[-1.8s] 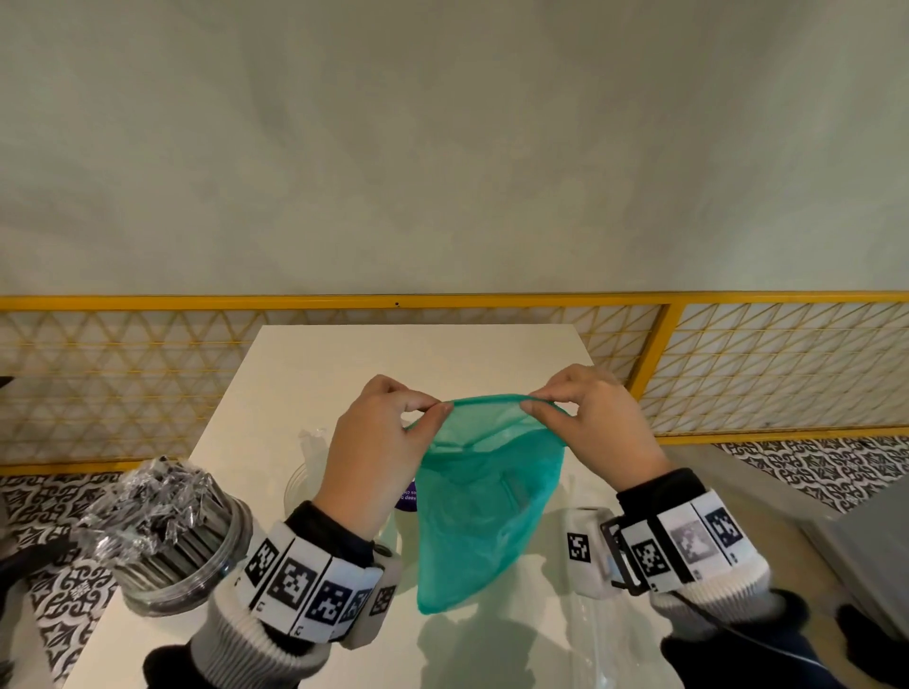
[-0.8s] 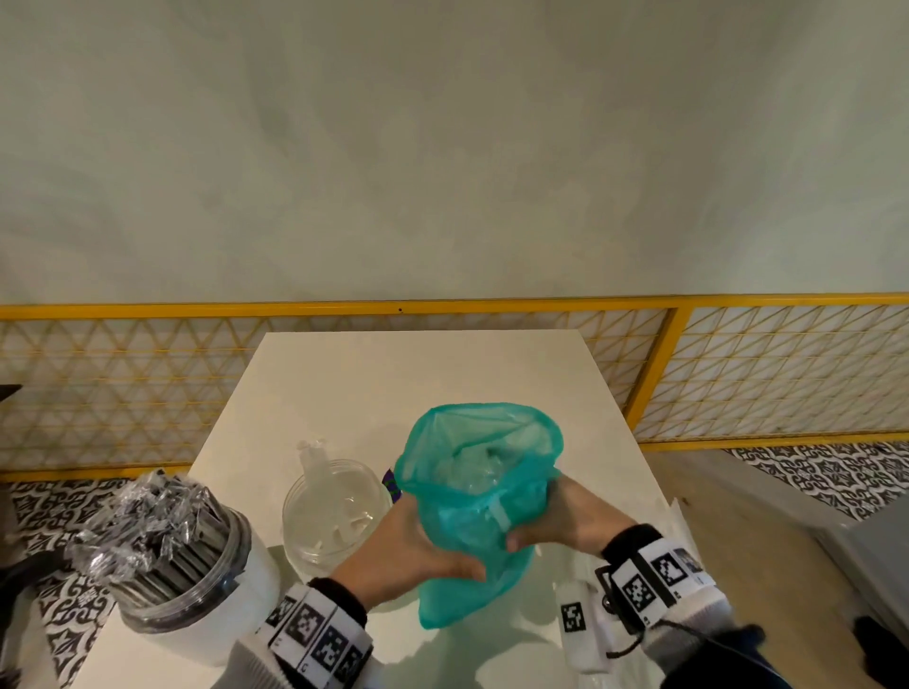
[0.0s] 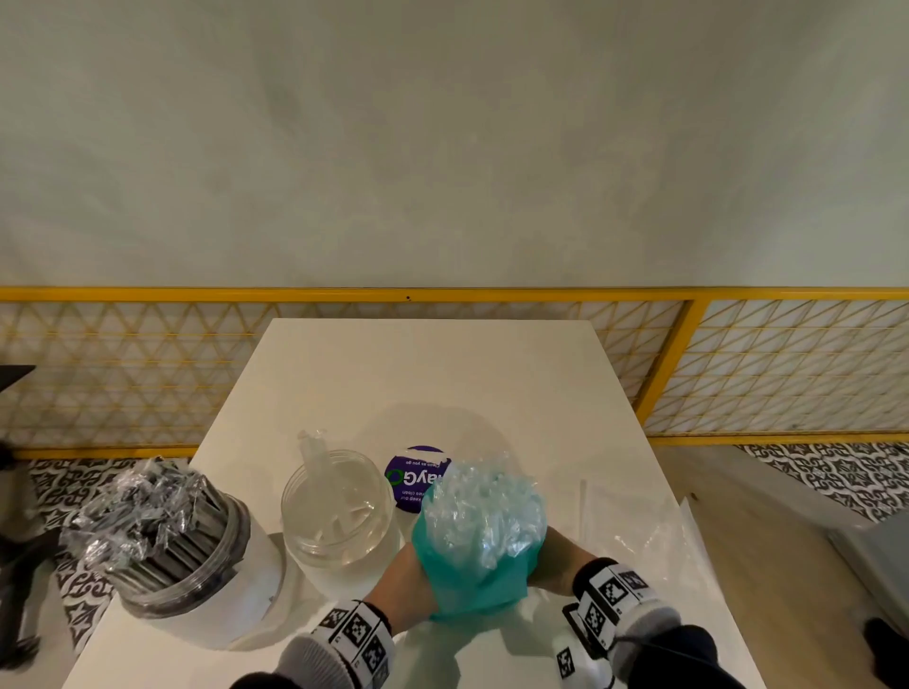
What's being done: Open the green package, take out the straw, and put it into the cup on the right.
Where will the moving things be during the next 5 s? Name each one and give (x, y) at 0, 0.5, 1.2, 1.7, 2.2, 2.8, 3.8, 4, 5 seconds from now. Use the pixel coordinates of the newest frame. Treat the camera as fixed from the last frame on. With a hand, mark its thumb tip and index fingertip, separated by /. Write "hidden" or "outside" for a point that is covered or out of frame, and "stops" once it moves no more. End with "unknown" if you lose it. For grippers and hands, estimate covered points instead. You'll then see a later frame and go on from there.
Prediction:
green plastic bag: (477, 568) (476, 560) (473, 555) (473, 555) (473, 555) (465, 536) (469, 557) (471, 561) (464, 542)
bunch of clear wrapped straws: hidden hidden hidden (437, 477) (414, 448) (271, 429) (323, 466) (323, 466) hidden
right hand: (507, 574)/(484, 549) (495, 556)/(491, 404) (465, 496)/(461, 460) (477, 481)/(477, 462) (463, 478)/(458, 461) (461, 471)/(457, 457) (455, 471)/(456, 443) (461, 470)/(462, 442) (465, 470)/(473, 473)

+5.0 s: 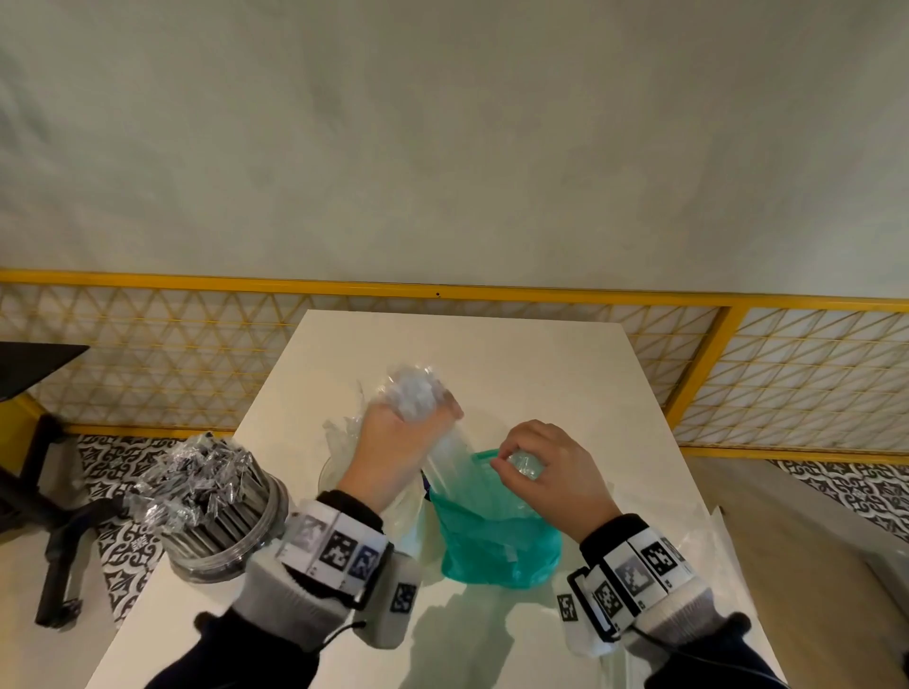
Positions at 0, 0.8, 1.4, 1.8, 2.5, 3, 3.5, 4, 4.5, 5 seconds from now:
green plastic bag: (496, 531) (494, 528) (496, 528) (498, 528) (507, 545) (516, 544) (510, 538) (505, 525) stops
bunch of clear wrapped straws: (430, 423) (366, 439) (395, 433) (376, 410) hidden hidden hidden hidden hidden hidden
bunch of clear wrapped straws: hidden hidden hidden hidden hidden hidden (476, 456) (436, 415) (328, 401) (326, 411)
left hand: (466, 404)/(465, 411) (396, 429)/(363, 396) (420, 433)/(404, 397) (385, 412)/(383, 381) (548, 529)/(536, 452) (542, 513)/(530, 456) (508, 471)/(500, 453) (448, 384)/(440, 391) (309, 319)/(309, 327) (325, 353)/(289, 338)
right hand: (498, 463)/(505, 466) (498, 460)/(502, 464) (498, 464)/(505, 466) (500, 463)/(507, 466) (507, 454)/(505, 445) (511, 471)/(513, 440) (508, 457)/(514, 456) (514, 448)/(510, 450) (510, 447)/(506, 452) (511, 453)/(509, 460)

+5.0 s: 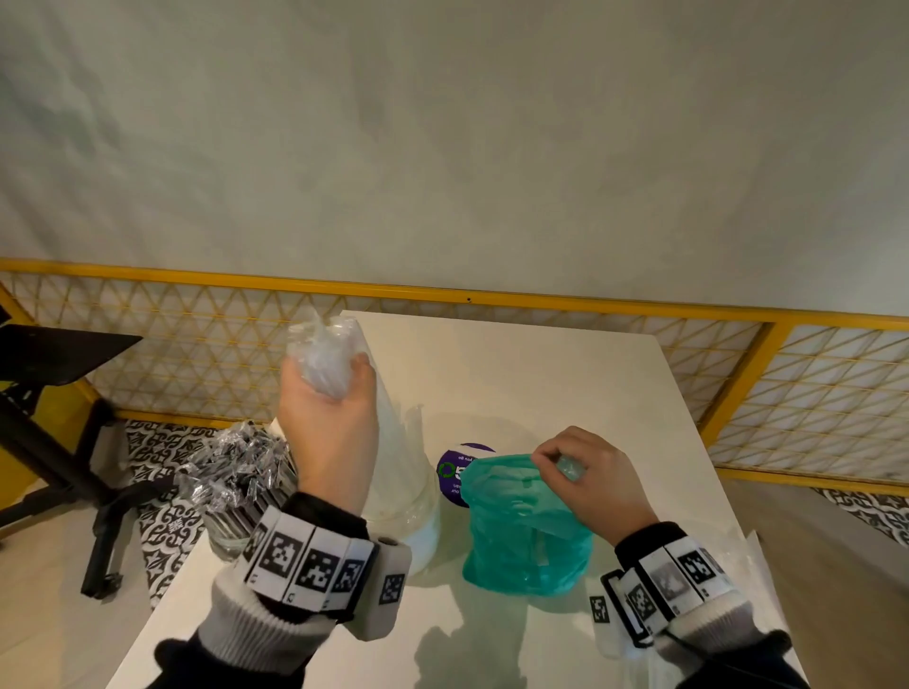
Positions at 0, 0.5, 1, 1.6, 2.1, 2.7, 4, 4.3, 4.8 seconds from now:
green plastic bag: (524, 528) (529, 531) (528, 530) (541, 553) (545, 551) (529, 530) (465, 563) (462, 561) (484, 534)
bunch of clear wrapped straws: (362, 405) (393, 421) hidden hidden hidden hidden hidden hidden hidden
bunch of clear wrapped straws: hidden hidden hidden hidden (533, 479) (443, 399) (363, 384) (373, 411) (377, 408)
left hand: (363, 350)/(331, 334) (433, 416)/(373, 366) (416, 429)/(424, 426) (594, 536)/(586, 479) (574, 501)/(578, 487) (454, 340)/(458, 352) (385, 324)/(372, 314) (402, 385)/(383, 370) (414, 408)/(365, 366)
right hand: (539, 458)/(536, 466) (543, 460)/(541, 469) (540, 458)/(542, 468) (567, 441)/(546, 448) (543, 466)/(550, 465) (550, 454)/(555, 477) (412, 501)/(408, 486) (416, 497)/(410, 485) (486, 453)/(484, 452)

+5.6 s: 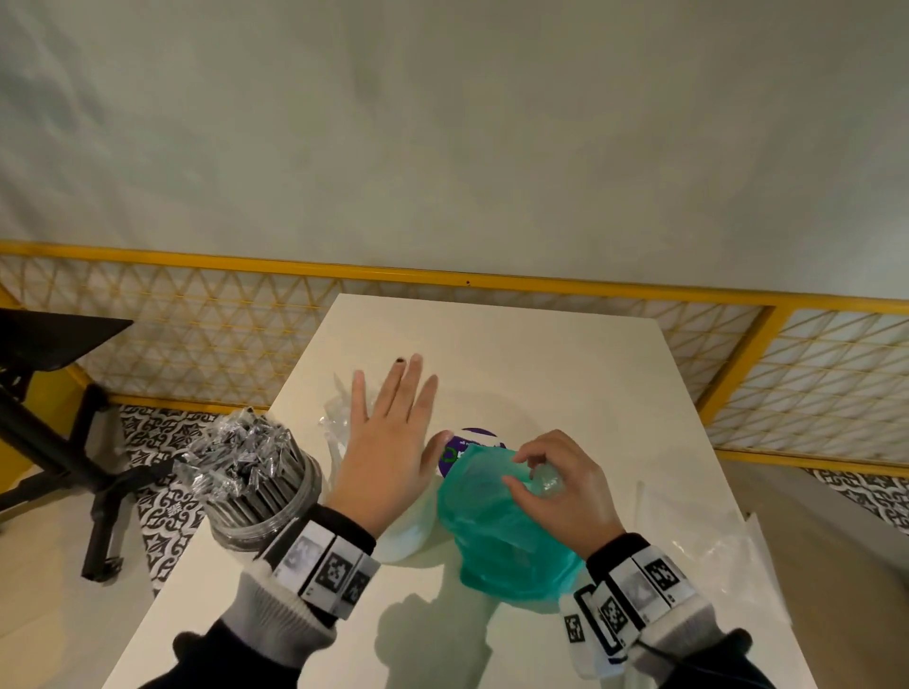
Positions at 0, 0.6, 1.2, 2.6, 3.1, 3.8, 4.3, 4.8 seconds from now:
green plastic bag: (507, 528) (536, 575) (563, 515) (591, 465) stops
clear plastic cup: (411, 528) (411, 528) (411, 528) (388, 504) (391, 500) (394, 526) (399, 503) (412, 513)
bunch of clear wrapped straws: (543, 480) (543, 482) (362, 351) (342, 380) (387, 411) hidden hidden hidden
left hand: (447, 434)/(432, 392) (584, 496)/(573, 484) (369, 270)/(377, 292) (369, 351)/(349, 354) (420, 413)/(378, 386) (438, 427)/(410, 377) (427, 402)/(410, 378) (428, 423)/(409, 405)
right hand: (508, 480)/(517, 468) (521, 536)/(533, 495) (570, 446)/(575, 444) (371, 515)/(390, 420) (372, 517)/(387, 429) (363, 514)/(386, 435) (371, 516)/(394, 432) (391, 528)/(404, 431)

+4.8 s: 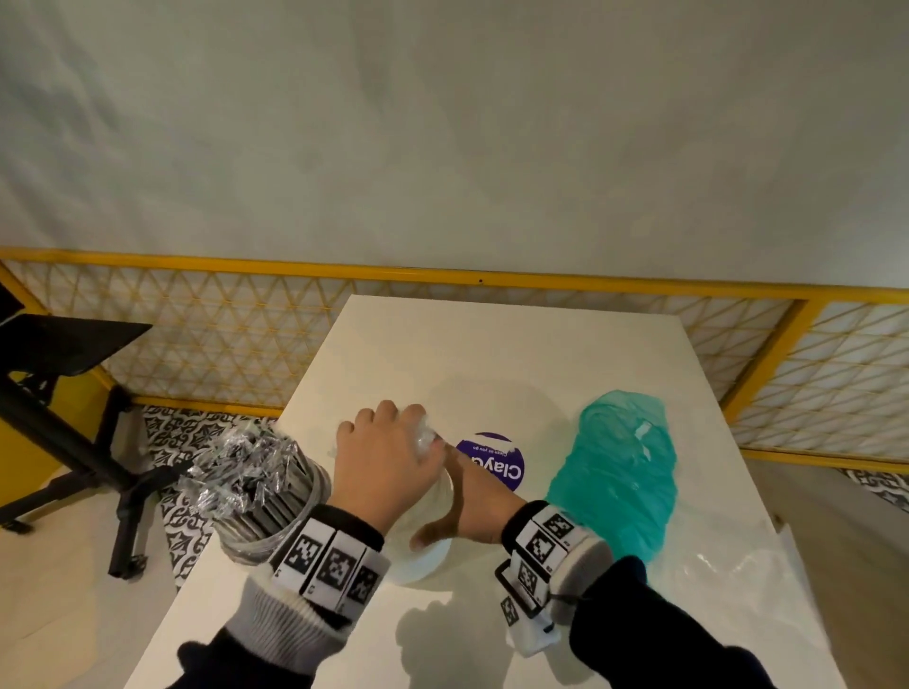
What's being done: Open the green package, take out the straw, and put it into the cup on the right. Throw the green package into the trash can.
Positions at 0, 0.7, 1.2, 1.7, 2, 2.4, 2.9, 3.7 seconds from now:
green plastic bag: (616, 476) (609, 484) (663, 495) (703, 519) (703, 519) (695, 508) (804, 542) (742, 507)
clear plastic cup: (420, 533) (424, 502) stops
left hand: (439, 434)/(419, 413) (557, 483)/(548, 470) (561, 398)/(567, 387) (579, 408)/(598, 422) (550, 370)/(583, 429) (553, 425)/(563, 429) (744, 397)/(768, 412) (674, 463)/(648, 419)
right hand: (401, 543)/(415, 440) (600, 520)/(585, 500) (725, 477)/(689, 476) (788, 548)/(776, 536) (786, 537)/(766, 529) (807, 533)/(783, 529) (809, 512)/(836, 478) (805, 512)/(842, 521)

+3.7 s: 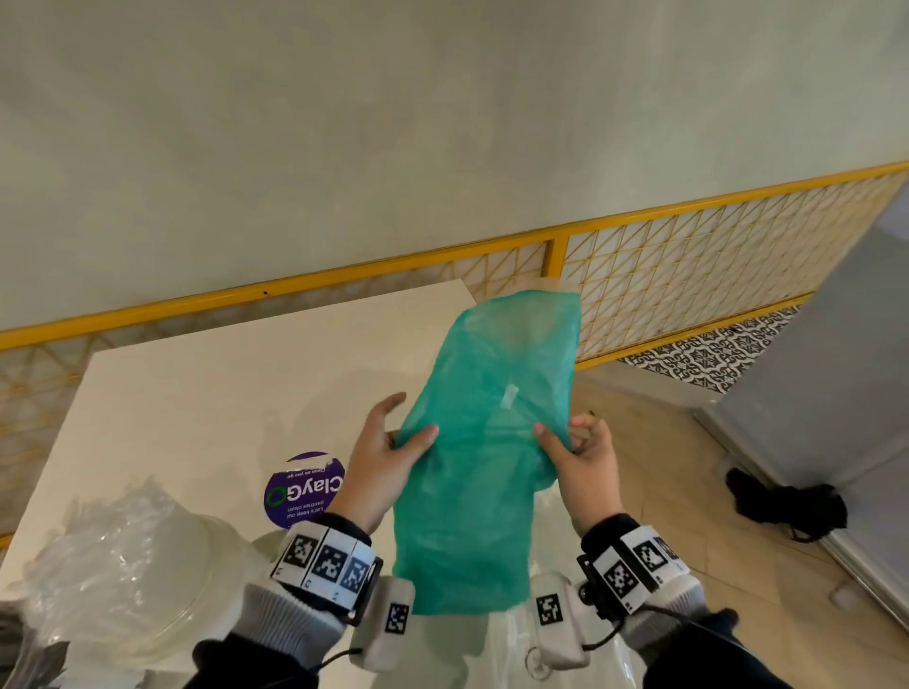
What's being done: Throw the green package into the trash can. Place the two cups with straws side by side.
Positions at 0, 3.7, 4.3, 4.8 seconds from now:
clear plastic cup: (173, 590) (173, 590) (173, 590) (69, 644)

